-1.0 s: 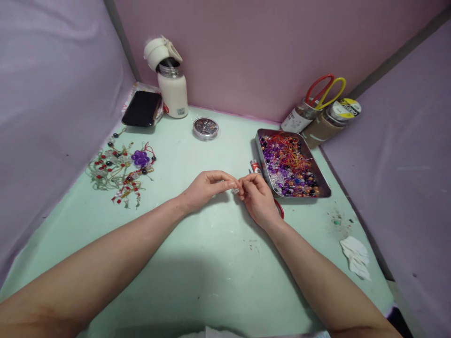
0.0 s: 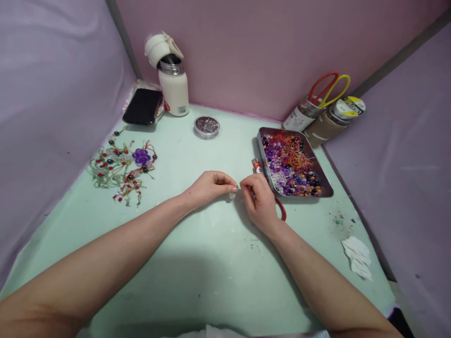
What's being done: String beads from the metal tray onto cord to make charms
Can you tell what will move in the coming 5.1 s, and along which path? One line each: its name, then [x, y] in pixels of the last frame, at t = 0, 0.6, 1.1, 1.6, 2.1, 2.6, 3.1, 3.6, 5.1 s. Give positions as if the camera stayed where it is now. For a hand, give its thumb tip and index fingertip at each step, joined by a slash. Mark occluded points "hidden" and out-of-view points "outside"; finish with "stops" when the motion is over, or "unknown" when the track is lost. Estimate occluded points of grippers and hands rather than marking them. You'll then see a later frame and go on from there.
small clear bead charm: [233, 193] [234, 191] [233, 192] [233, 191] [233, 188] [233, 190] [231, 190] [230, 183] [232, 187]
left hand: [238, 191]/[237, 189] [238, 185]/[235, 185] [236, 187]/[233, 186] [237, 186]/[232, 186] [236, 185]/[230, 183] [235, 184]/[231, 182] [234, 183]/[232, 183] [229, 177]/[226, 176] [233, 182]/[227, 179]

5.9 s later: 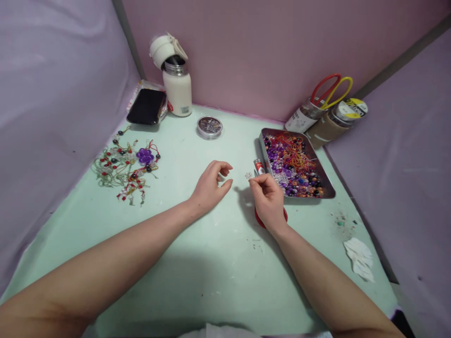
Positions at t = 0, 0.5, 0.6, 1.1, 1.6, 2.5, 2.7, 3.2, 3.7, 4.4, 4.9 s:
red-handled scissors: [266, 208] [266, 208] [266, 208] [262, 201] [249, 187] [248, 196] [247, 196] [247, 195] [254, 192] [250, 196] [249, 196]
small clear bead charm: [249, 176] [232, 174] [229, 170] [226, 167] [222, 163] [231, 171] [231, 172] [233, 172] [228, 170] [230, 171] [228, 175]
left hand: [231, 180]/[232, 171] [236, 175]/[236, 170] [233, 172]/[233, 167] [231, 169]/[228, 163] [223, 160]/[222, 156] [234, 171]/[235, 167] [235, 172]/[237, 169] [234, 172]/[233, 168] [233, 171]/[235, 164] [232, 172]/[230, 167] [232, 179]/[226, 164]
right hand: [253, 181]/[253, 187] [247, 186]/[246, 190] [249, 187]/[247, 191] [265, 210]/[269, 209] [251, 196]/[254, 184] [244, 204]/[249, 189] [245, 203]/[248, 190] [247, 202]/[246, 191] [250, 199]/[255, 183] [244, 205]/[250, 190] [249, 204]/[249, 194]

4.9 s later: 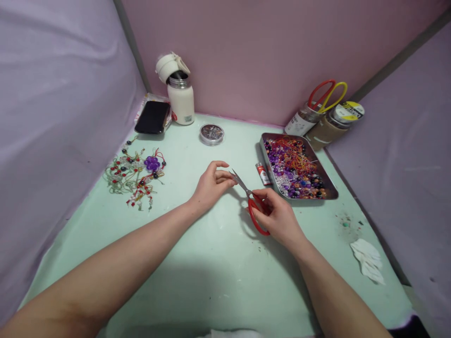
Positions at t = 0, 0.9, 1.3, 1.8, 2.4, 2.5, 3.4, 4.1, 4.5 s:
red-handled scissors: [252, 199] [257, 196] [258, 196] [266, 204] stops
thin golden cord: hidden hidden hidden hidden hidden hidden [293, 144] [246, 189] [237, 222]
left hand: [235, 182]/[228, 169] [240, 180]/[235, 176] [237, 179]/[234, 170] [231, 183]/[235, 172] [228, 186]/[238, 176] [227, 186]/[238, 177] [231, 186]/[239, 177] [235, 179]/[237, 178] [237, 179]/[238, 181]
right hand: [253, 206]/[252, 196] [263, 205]/[262, 194] [260, 203]/[260, 203] [304, 178]/[300, 175] [304, 140]/[301, 139] [302, 140]/[299, 139] [294, 149]/[290, 151] [214, 223]/[215, 225] [161, 289]/[168, 285]

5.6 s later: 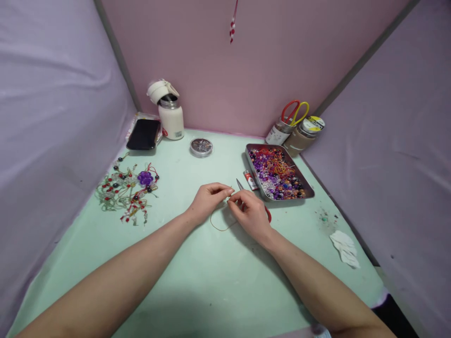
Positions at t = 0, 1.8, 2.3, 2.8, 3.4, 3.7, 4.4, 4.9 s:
thin golden cord: [221, 228] [295, 182] [232, 200] [221, 178] [221, 181] [225, 191] [245, 170] [266, 166]
left hand: [233, 190]/[233, 192] [212, 173]/[212, 174] [214, 174]/[215, 175] [221, 178]/[224, 180] [222, 181]/[223, 184] [225, 184]/[226, 187] [229, 187]/[227, 195] [235, 193]/[233, 199]

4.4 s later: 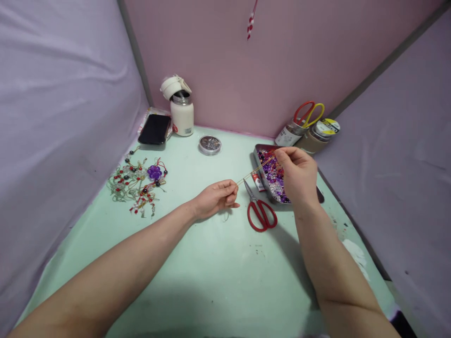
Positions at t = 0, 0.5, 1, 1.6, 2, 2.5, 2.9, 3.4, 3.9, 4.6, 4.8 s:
thin golden cord: [254, 170] [277, 167] [259, 169] [243, 176] [242, 190] [222, 197] [221, 192] [221, 198] stops
left hand: [238, 186]/[234, 194] [243, 193]/[240, 199] [223, 184]/[218, 196] [208, 183]/[203, 197] [215, 188]/[210, 202] [221, 192]/[214, 206] [214, 186]/[213, 198] [219, 196]/[223, 186] [222, 197]/[223, 199] stops
right hand: [278, 151]/[276, 154] [320, 138]/[315, 142] [311, 141]/[305, 144] [283, 154]/[281, 156] [272, 167]/[270, 171] [227, 188]/[219, 186] [228, 191]/[231, 197] [225, 195]/[226, 201] [224, 196]/[227, 203] [227, 195]/[227, 201] [228, 192]/[227, 198]

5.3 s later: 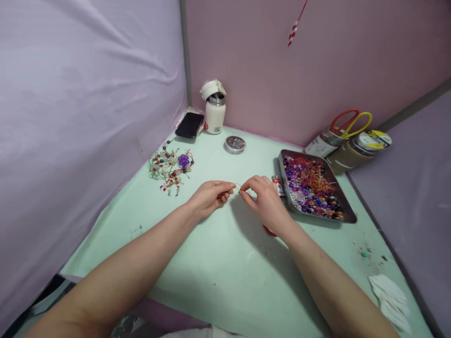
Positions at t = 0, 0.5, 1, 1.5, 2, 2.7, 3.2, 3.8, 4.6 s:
thin golden cord: [237, 191] [240, 190] [241, 190] [242, 191] [241, 190] [243, 207] [243, 192] [240, 197] [243, 191]
left hand: [236, 186]/[235, 188] [238, 190]/[239, 192] [239, 189]/[240, 192] [240, 190]/[244, 191] [241, 191]/[245, 191] [240, 186]/[240, 188] [242, 190]/[244, 192] [239, 184]/[239, 186] [234, 181]/[234, 183]
right hand: [243, 192]/[241, 195] [246, 188]/[242, 191] [243, 188]/[245, 195] [243, 190]/[246, 197] [241, 191]/[244, 196] [242, 187]/[242, 188] [244, 186]/[244, 189] [247, 190]/[242, 190] [289, 186]/[287, 187]

